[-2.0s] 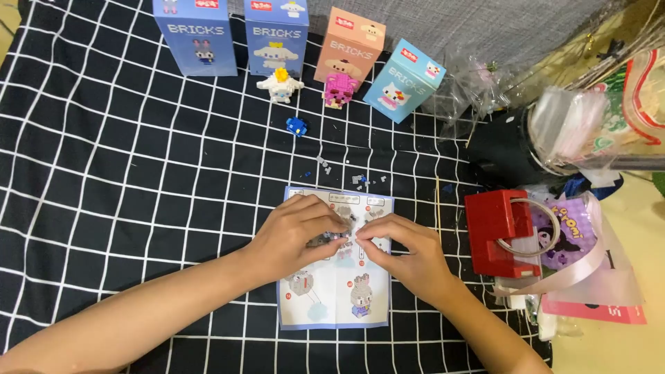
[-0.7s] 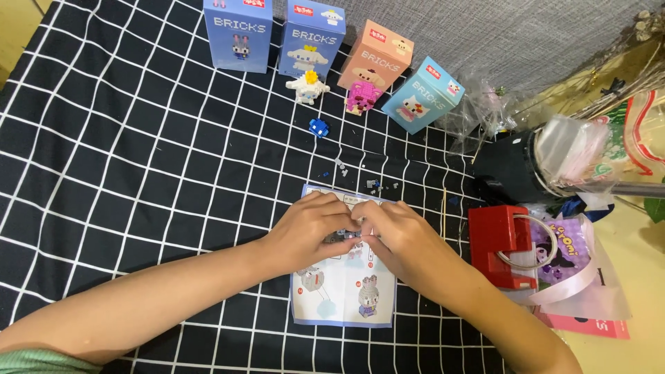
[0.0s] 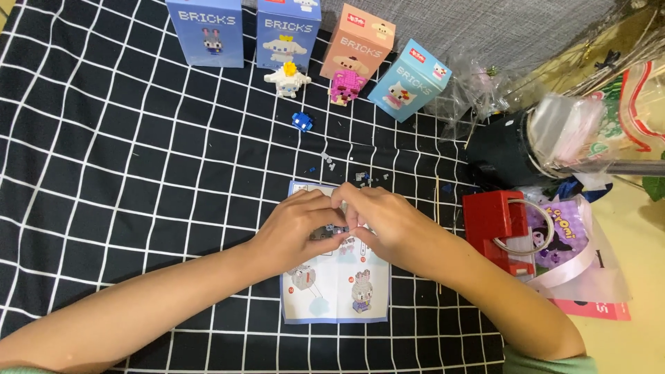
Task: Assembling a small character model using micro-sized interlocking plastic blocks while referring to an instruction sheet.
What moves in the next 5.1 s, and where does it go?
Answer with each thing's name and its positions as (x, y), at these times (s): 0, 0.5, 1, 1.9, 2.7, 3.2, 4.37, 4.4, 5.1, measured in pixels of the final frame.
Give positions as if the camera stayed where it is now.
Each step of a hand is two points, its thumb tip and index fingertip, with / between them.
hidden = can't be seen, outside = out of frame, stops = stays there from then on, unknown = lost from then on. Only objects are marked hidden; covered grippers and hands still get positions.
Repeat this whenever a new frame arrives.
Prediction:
grey micro-brick bunny head: (326, 232) (329, 228) (329, 227) (327, 229) (322, 221) (317, 218) (318, 213) (318, 214) (318, 219)
left hand: (346, 234)/(346, 225) (346, 231)/(348, 222) (345, 231)/(343, 222) (346, 233)/(348, 227) (334, 229)/(337, 220) (338, 228)/(338, 219) (338, 219)/(344, 208) (338, 220)/(345, 209) (340, 227)/(345, 216)
right hand: (353, 232)/(342, 219) (359, 225)/(341, 212) (359, 226)/(337, 213) (387, 228)/(383, 221) (372, 244)/(373, 248) (371, 257)/(369, 261) (372, 255)/(368, 253) (370, 256)/(367, 255) (364, 254)/(369, 260)

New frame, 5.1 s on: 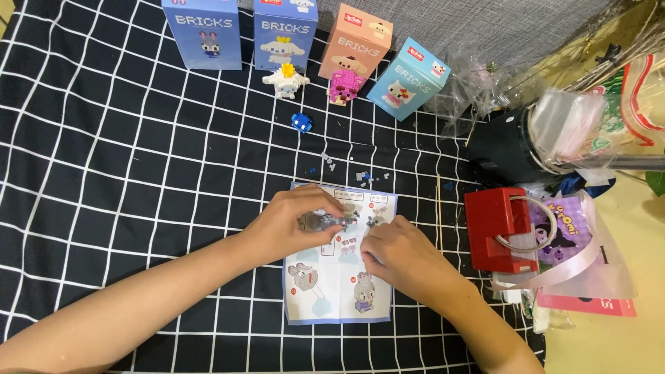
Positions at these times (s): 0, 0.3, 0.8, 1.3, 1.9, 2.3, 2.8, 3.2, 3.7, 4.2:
grey micro-brick bunny head: (318, 221) (320, 223) (321, 231) (319, 230) (320, 226) (320, 228) (322, 229) (330, 230) (326, 230) (325, 230)
left hand: (340, 229)/(345, 218) (339, 230)/(345, 222) (341, 239)/(349, 231) (342, 237)/(344, 232) (341, 236)/(343, 228) (339, 234)/(340, 225) (339, 239)/(339, 225) (340, 244)/(343, 224) stops
right hand: (365, 255)/(371, 261) (367, 251)/(370, 254) (358, 238)/(353, 235) (360, 234)/(353, 232) (357, 229)/(350, 230) (396, 232)/(387, 229) (389, 226)/(384, 223) (384, 224)/(380, 221) (390, 236)/(388, 231) (397, 235)/(391, 228)

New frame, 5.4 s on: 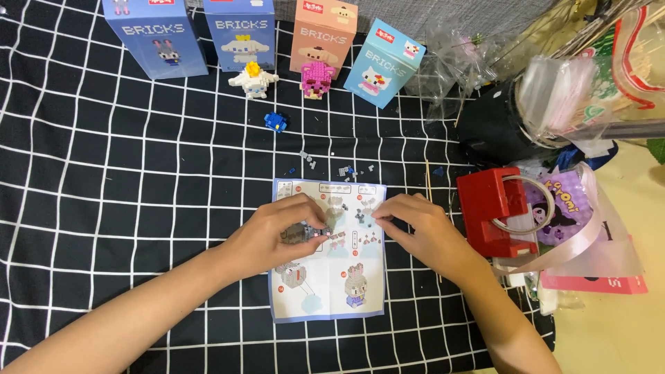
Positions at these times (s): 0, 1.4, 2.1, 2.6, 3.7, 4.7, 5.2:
grey micro-brick bunny head: (302, 234) (301, 235) (319, 252) (318, 249) (325, 255) (322, 255) (320, 248)
left hand: (323, 239)/(324, 230) (325, 239)/(326, 231) (333, 255)/(333, 247) (328, 252)/(327, 244) (329, 254)/(324, 254) (335, 261)/(336, 250) (335, 261)/(340, 261)
right hand: (380, 223)/(372, 219) (352, 238)/(351, 240) (348, 237)/(338, 233) (339, 246)/(335, 236) (340, 256)/(336, 247) (351, 242)/(341, 236) (346, 254)/(343, 251)

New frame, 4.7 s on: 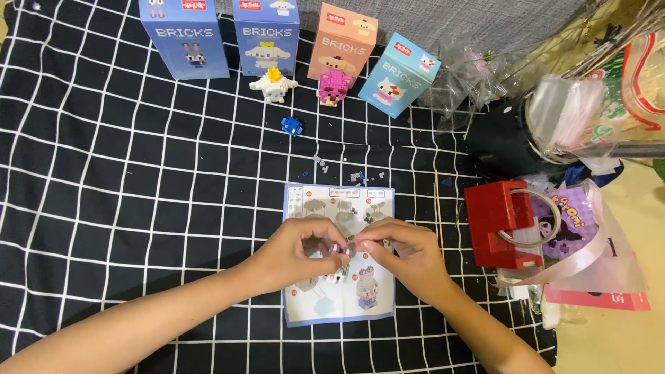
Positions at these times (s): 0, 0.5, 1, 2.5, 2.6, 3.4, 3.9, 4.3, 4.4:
grey micro-brick bunny head: (334, 257) (332, 249) (331, 248) (326, 230) (328, 232) (335, 241) (332, 253) stops
left hand: (346, 262)/(347, 252) (347, 262)/(351, 263) (340, 260)/(343, 262) (321, 207)/(355, 208) (325, 211)/(357, 212) (328, 226)/(358, 222) (338, 233)/(360, 243) (342, 265)/(346, 247) (344, 269)/(345, 250)
right hand: (362, 245)/(353, 238) (357, 256)/(355, 253) (358, 259)/(351, 258) (369, 230)/(365, 226) (369, 232)/(365, 226) (389, 238)/(387, 233) (384, 242)/(381, 238) (364, 259)/(364, 250) (362, 259)/(362, 251)

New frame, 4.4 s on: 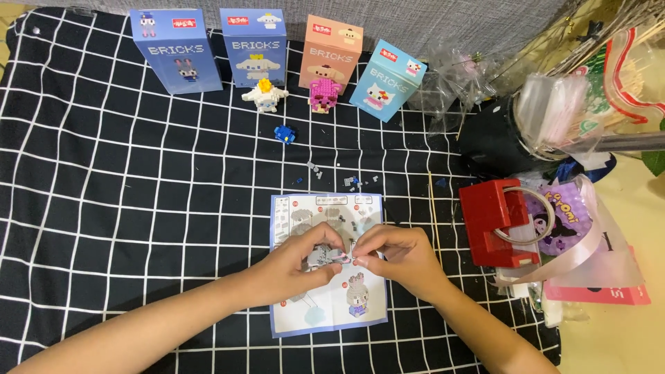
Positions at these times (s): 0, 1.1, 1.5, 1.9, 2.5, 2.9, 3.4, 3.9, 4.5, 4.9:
grey micro-brick bunny head: (324, 257) (326, 254) (325, 253) (327, 253) (324, 246) (318, 237) (311, 235) (316, 253) (321, 263) (333, 273)
left hand: (337, 272)/(339, 253) (339, 263)/(341, 251) (339, 262)/(339, 249) (340, 262)/(337, 253) (336, 252)/(344, 250) (330, 240)/(335, 237) (331, 240)/(334, 230) (336, 261)/(341, 253) (338, 267)/(341, 261) (339, 273)/(337, 268)
right hand: (356, 262)/(355, 254) (350, 261)/(348, 255) (350, 257)/(353, 233) (348, 256)/(346, 229) (370, 237)/(362, 219) (370, 230)/(363, 216) (368, 230)/(359, 227) (366, 235)/(359, 236) (363, 249)/(360, 246) (354, 279)/(347, 270)

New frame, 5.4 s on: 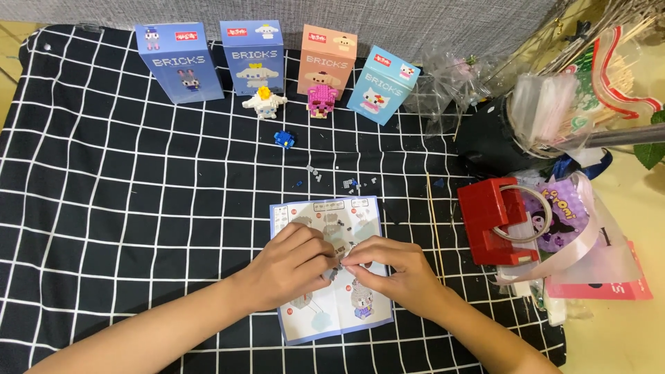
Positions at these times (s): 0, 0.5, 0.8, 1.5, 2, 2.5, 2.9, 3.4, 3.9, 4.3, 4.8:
grey micro-brick bunny head: (331, 272) (332, 273) (332, 272) (336, 273) (338, 278) (337, 279) (339, 286) (340, 290) (339, 274) stops
left hand: (335, 265)/(330, 264) (337, 269)/(329, 266) (336, 272)/(333, 264) (338, 273)/(342, 261) (338, 277)/(343, 270) (340, 287)/(348, 272) (339, 290)/(348, 281) (334, 296)/(346, 286) (340, 279)/(343, 270) (341, 276)/(344, 264) (340, 276)/(343, 264)
right hand: (349, 273)/(341, 263) (347, 273)/(340, 264) (347, 272)/(342, 262) (351, 277)/(344, 267) (348, 281)/(345, 276) (351, 284)/(349, 275) (354, 285)/(348, 278) (353, 291)/(349, 283) (351, 276)/(344, 263) (351, 272)/(344, 260) (348, 270)/(342, 262)

